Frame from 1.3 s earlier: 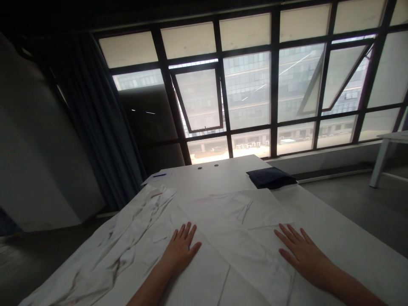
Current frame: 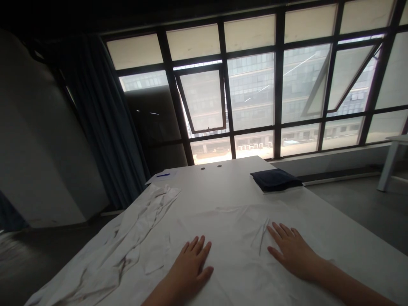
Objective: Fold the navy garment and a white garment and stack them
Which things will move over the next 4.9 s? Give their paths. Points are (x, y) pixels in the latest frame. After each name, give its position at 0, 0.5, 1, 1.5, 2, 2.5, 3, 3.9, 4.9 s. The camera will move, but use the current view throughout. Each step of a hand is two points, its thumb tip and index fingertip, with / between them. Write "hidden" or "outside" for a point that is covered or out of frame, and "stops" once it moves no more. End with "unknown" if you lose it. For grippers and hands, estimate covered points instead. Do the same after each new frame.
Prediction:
left hand: (211, 266)/(212, 243) (234, 236)/(230, 219) (184, 235)/(177, 226) (166, 236)/(161, 246) (189, 223)/(189, 216) unknown
right hand: (270, 246)/(268, 228) (242, 226)/(245, 211) (274, 218)/(277, 207) unknown

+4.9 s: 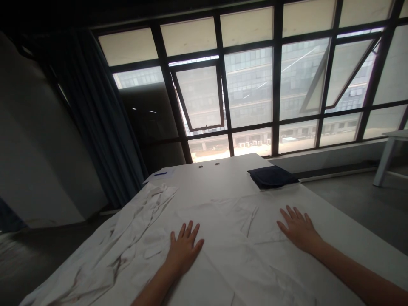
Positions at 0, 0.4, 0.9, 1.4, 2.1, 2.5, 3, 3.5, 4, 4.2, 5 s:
white shirt: (233, 247) (233, 247) (233, 247) (233, 247) (233, 247) (233, 247) (233, 247) (233, 247) (227, 234) (227, 235) (229, 219)
left hand: (202, 240)/(199, 224) (207, 247)/(210, 231) (218, 277)/(221, 248) (238, 303)/(246, 275) (176, 305)/(184, 270) (187, 282)/(196, 276) outside/(210, 304) (203, 292)/(209, 287) (159, 279)/(165, 272) (154, 275)/(158, 269) (170, 232)/(168, 235)
right hand: (280, 223)/(282, 210) (280, 221)/(279, 209) (252, 282)/(243, 249) (257, 288)/(244, 249) (253, 277)/(241, 245) (246, 254)/(239, 230) (246, 252)/(239, 229) (246, 280)/(243, 258) (295, 284)/(274, 262) (324, 284)/(309, 272) (292, 220)/(294, 223)

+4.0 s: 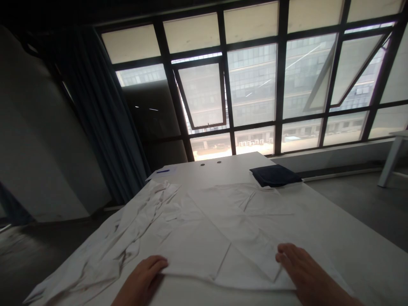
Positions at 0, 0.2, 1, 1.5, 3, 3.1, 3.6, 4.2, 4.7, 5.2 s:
white shirt: (231, 229) (231, 231) (232, 216) (231, 219) stops
left hand: (163, 272)/(168, 266) (158, 268)/(162, 263) (173, 228)/(172, 231) (169, 230)/(167, 233) (167, 233)/(166, 237) (167, 233)/(166, 237) (163, 232)/(162, 237) (193, 245)/(196, 232) (209, 256)/(209, 231) (239, 243)/(235, 219)
right hand: (298, 282)/(276, 260) (327, 283)/(311, 270) (295, 218)/(296, 221) (298, 219)/(302, 225) (305, 223)/(309, 230) (305, 223)/(309, 230) (314, 222)/(315, 226) (282, 236)/(275, 225) (282, 237)/(273, 224) (237, 240)/(233, 223)

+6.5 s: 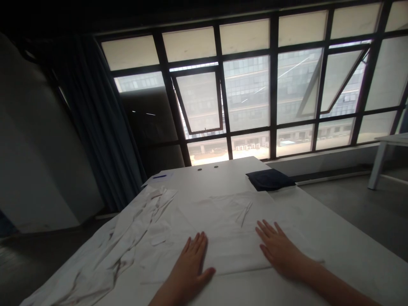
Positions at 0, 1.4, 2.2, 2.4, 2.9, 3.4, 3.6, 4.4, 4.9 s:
white shirt: (229, 231) (229, 231) (229, 231) (229, 231) (229, 231) (232, 256) (232, 254) (237, 262) (240, 261)
left hand: (212, 270)/(209, 236) (193, 264)/(189, 244) (195, 257)/(191, 237) (189, 267)/(187, 245) (180, 240)/(179, 238) (183, 218)/(179, 218) (183, 219)/(180, 222) (171, 239)/(168, 240) (168, 254)/(168, 252)
right hand: (261, 246)/(254, 230) (284, 263)/(277, 237) (271, 255)/(264, 231) (282, 266)/(273, 239) (283, 231)/(277, 224) (266, 205)/(261, 200) (266, 207)/(262, 203) (287, 217)/(284, 217) (297, 232)/(291, 233)

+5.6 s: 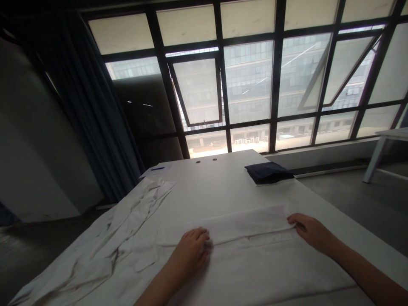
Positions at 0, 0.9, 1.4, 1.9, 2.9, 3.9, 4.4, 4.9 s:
left hand: (203, 250)/(211, 240) (213, 245)/(219, 241) (216, 253)/(217, 249) (217, 243)/(218, 245) (216, 243)/(219, 224) stops
right hand: (296, 227)/(290, 226) (300, 229)/(297, 230) (300, 227)/(297, 231) (299, 222)/(294, 223) (288, 212)/(283, 212) (288, 213)/(284, 213) (244, 220)/(240, 215) (223, 229)/(225, 213)

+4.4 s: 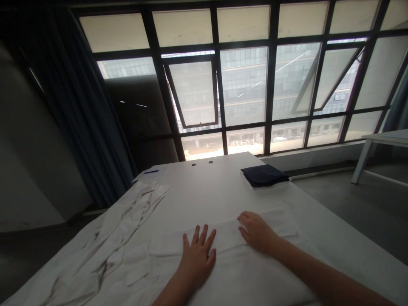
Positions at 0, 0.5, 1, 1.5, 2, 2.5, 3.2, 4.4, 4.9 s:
right hand: (242, 226)/(238, 220) (220, 236)/(222, 218) (253, 223)/(253, 208) (276, 210)/(274, 201) (227, 232)/(228, 216) unknown

